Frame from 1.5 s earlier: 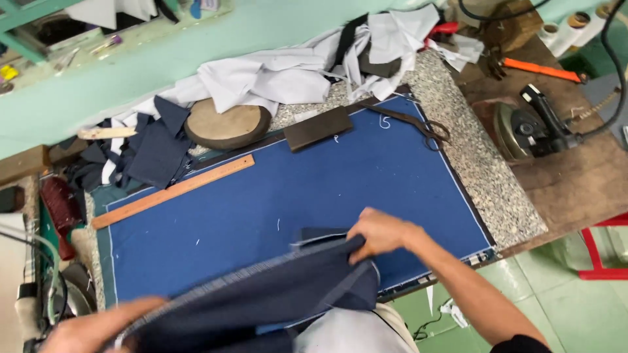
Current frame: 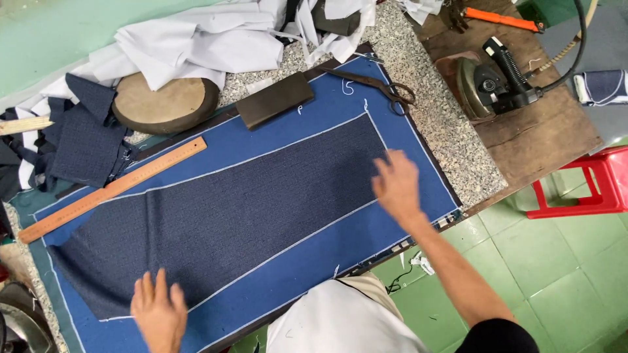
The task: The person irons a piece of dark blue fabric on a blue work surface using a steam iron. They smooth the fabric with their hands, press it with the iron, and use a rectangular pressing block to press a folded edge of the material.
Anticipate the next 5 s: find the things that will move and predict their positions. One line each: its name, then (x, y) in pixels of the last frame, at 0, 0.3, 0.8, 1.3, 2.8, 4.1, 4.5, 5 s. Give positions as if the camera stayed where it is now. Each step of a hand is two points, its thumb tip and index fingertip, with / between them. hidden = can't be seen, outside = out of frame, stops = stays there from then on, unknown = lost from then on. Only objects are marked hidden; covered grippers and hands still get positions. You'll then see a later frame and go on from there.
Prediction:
dark blue trouser fabric panel: (216, 226) (228, 219) (237, 209) (241, 215) (216, 226) stops
steam iron with black handle and red light: (493, 86) (493, 86) (493, 86) (496, 86) (207, 228) (378, 138) (287, 199) (215, 283)
left hand: (175, 288)/(163, 272) (238, 233)/(219, 217) (242, 232)/(225, 216) (245, 229)/(227, 213) (139, 227)/(125, 213) (170, 269)/(152, 258) (170, 270)/(155, 258) (90, 306)/(99, 286)
right hand: (378, 178)/(375, 163) (326, 205)/(324, 184) (481, 106)/(496, 77) (489, 68)/(502, 67) (153, 248)/(177, 233) (357, 107)/(375, 118) (244, 203)/(264, 193) (162, 324)/(186, 299)

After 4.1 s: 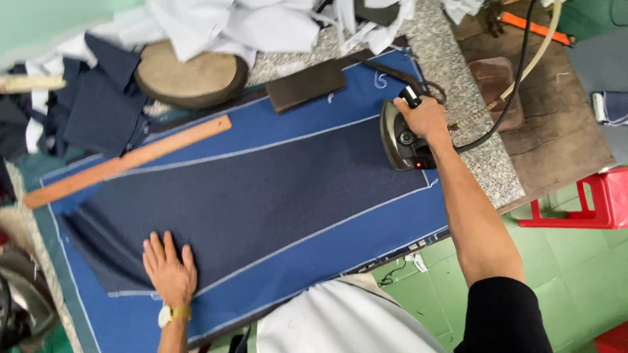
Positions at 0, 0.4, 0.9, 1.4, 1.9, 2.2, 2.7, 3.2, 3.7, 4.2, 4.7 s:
dark blue trouser fabric panel: (245, 206) (245, 208) (242, 207) (245, 203) (255, 198) (263, 196) (264, 195) (261, 191) (264, 194) stops
steam iron with black handle and red light: (410, 135) (320, 187) (234, 265) (332, 209) (451, 173) (483, 186) (523, 100) (517, 92) stops
large dark tailor's scissors: (407, 78) (407, 78) (407, 78) (407, 78) (407, 78) (407, 78) (407, 78) (407, 78) (431, 99) (463, 139) (461, 120)
left hand: (186, 247)/(167, 234) (184, 248)/(169, 235) (108, 279)/(116, 259) (230, 225)/(224, 212) (253, 221)/(239, 211) stops
right hand: (394, 101)/(409, 115) (276, 188)/(293, 179) (180, 303)/(203, 280) (289, 202)/(308, 199) (439, 149)/(456, 144) (473, 162)/(486, 172) (514, 68)/(527, 83) (457, 90)/(449, 79) (453, 117)/(443, 101) (485, 149)/(467, 142) (482, 132)/(468, 120)

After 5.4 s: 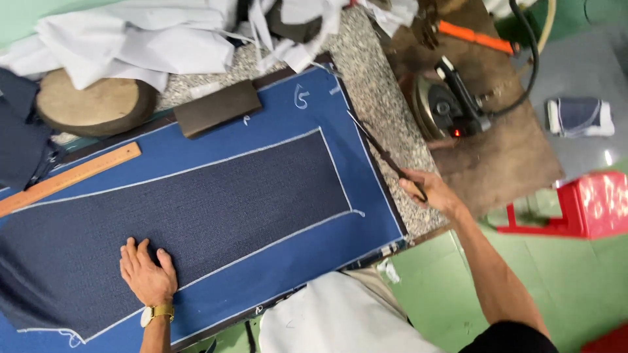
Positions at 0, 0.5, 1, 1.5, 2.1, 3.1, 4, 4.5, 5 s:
dark blue trouser fabric panel: (172, 226) (165, 218) (159, 218) (162, 217) (158, 229) (172, 232) (193, 229) (157, 217) (66, 203)
large dark tailor's scissors: (391, 162) (367, 272) (352, 272) (355, 266) (348, 124) (365, 109) (354, 117) stops
left hand: (161, 251)/(146, 241) (159, 248)/(146, 241) (159, 251)/(146, 241) (159, 250)/(146, 240) (159, 251)/(145, 241) outside (44, 230)/(30, 220) outside unknown
right hand: (399, 186)/(396, 175) (369, 307)/(368, 289) (343, 296)/(350, 284) (347, 291)/(356, 277) (357, 152)/(362, 132) (385, 137)/(380, 122) (328, 163)/(328, 145) (317, 120)/(309, 116) (321, 157)/(308, 151)

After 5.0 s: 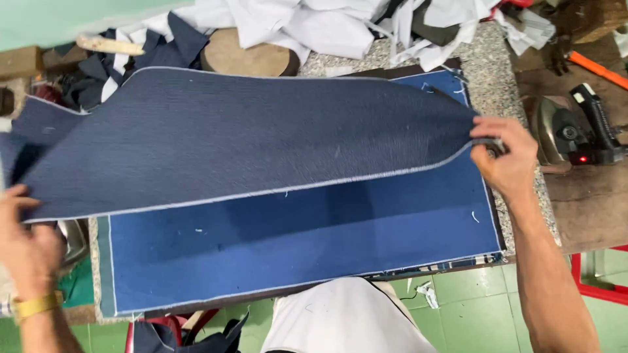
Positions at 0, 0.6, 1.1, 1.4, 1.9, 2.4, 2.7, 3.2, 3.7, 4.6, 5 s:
dark blue trouser fabric panel: (245, 135) (285, 228) (278, 215) (275, 208) (272, 204) (277, 203) (282, 203) (272, 204) (289, 204) (299, 200) (290, 202)
right hand: (480, 144)/(472, 135) (455, 233)/(450, 227) (448, 191)/(448, 187) (442, 183)/(448, 181) (440, 181)/(455, 168) (414, 203)/(432, 182) (414, 200)/(432, 178) (554, 257)/(580, 257) (419, 205)/(426, 183) (567, 138)/(600, 113) (571, 120)/(590, 114)

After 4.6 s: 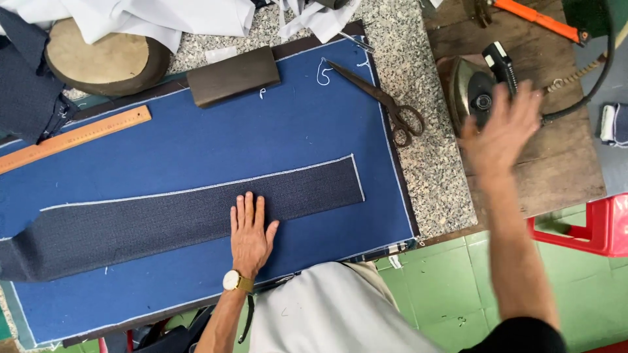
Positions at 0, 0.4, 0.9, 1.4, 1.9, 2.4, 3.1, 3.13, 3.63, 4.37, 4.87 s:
steam iron with black handle and red light: (486, 98) (491, 102) (503, 134) (315, 204) (321, 211) (345, 205) (292, 216) (281, 220) (154, 248) (107, 254) (111, 250)
left hand: (276, 222)/(260, 197) (255, 239)/(234, 218) (216, 253)/(189, 237) (226, 239)/(199, 221) (140, 257)/(113, 242) (129, 274)/(103, 255) (93, 248)/(71, 233) (95, 245)/(73, 229) (76, 230)/(81, 215) (68, 220)/(68, 219) (182, 130)/(168, 91)
right hand: (469, 117)/(496, 88) (487, 87)/(508, 77) (499, 109)/(512, 117) (278, 216)/(304, 201) (291, 215)/(313, 211) (320, 207)/(341, 202) (258, 234)/(277, 213) (246, 238)/(267, 221) (103, 280)/(131, 258) (41, 300)/(73, 272) (49, 272)/(51, 265)

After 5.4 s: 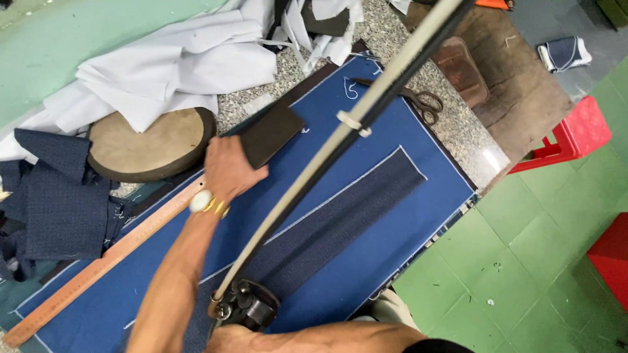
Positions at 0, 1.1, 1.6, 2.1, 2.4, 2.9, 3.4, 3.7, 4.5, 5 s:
steam iron with black handle and red light: (240, 314) (336, 253) (355, 243) (354, 241) (357, 239) (411, 202) (373, 230) (351, 242) (437, 181) (457, 164)
dark rectangular pressing block: (265, 137) (246, 313) (273, 299) (274, 299) (272, 300) (277, 299) (276, 300) (274, 301) (339, 248) (374, 224)
left hand: (268, 169)/(239, 151) (231, 352)/(213, 312) (267, 330)/(245, 297) (268, 327)/(244, 294) (265, 328)/(241, 296) (271, 331)/(246, 296) (269, 332)/(245, 299) (265, 333)/(243, 299) (334, 280)/(314, 248) (361, 258)/(348, 225)
right hand: outside (316, 306)/(317, 282) (333, 287)/(337, 268) (334, 292)/(342, 268) (339, 284)/(353, 266) (399, 246)/(395, 229) (364, 279)/(360, 256) (341, 290)/(342, 268) (418, 217)/(418, 208) (433, 189)/(435, 180)

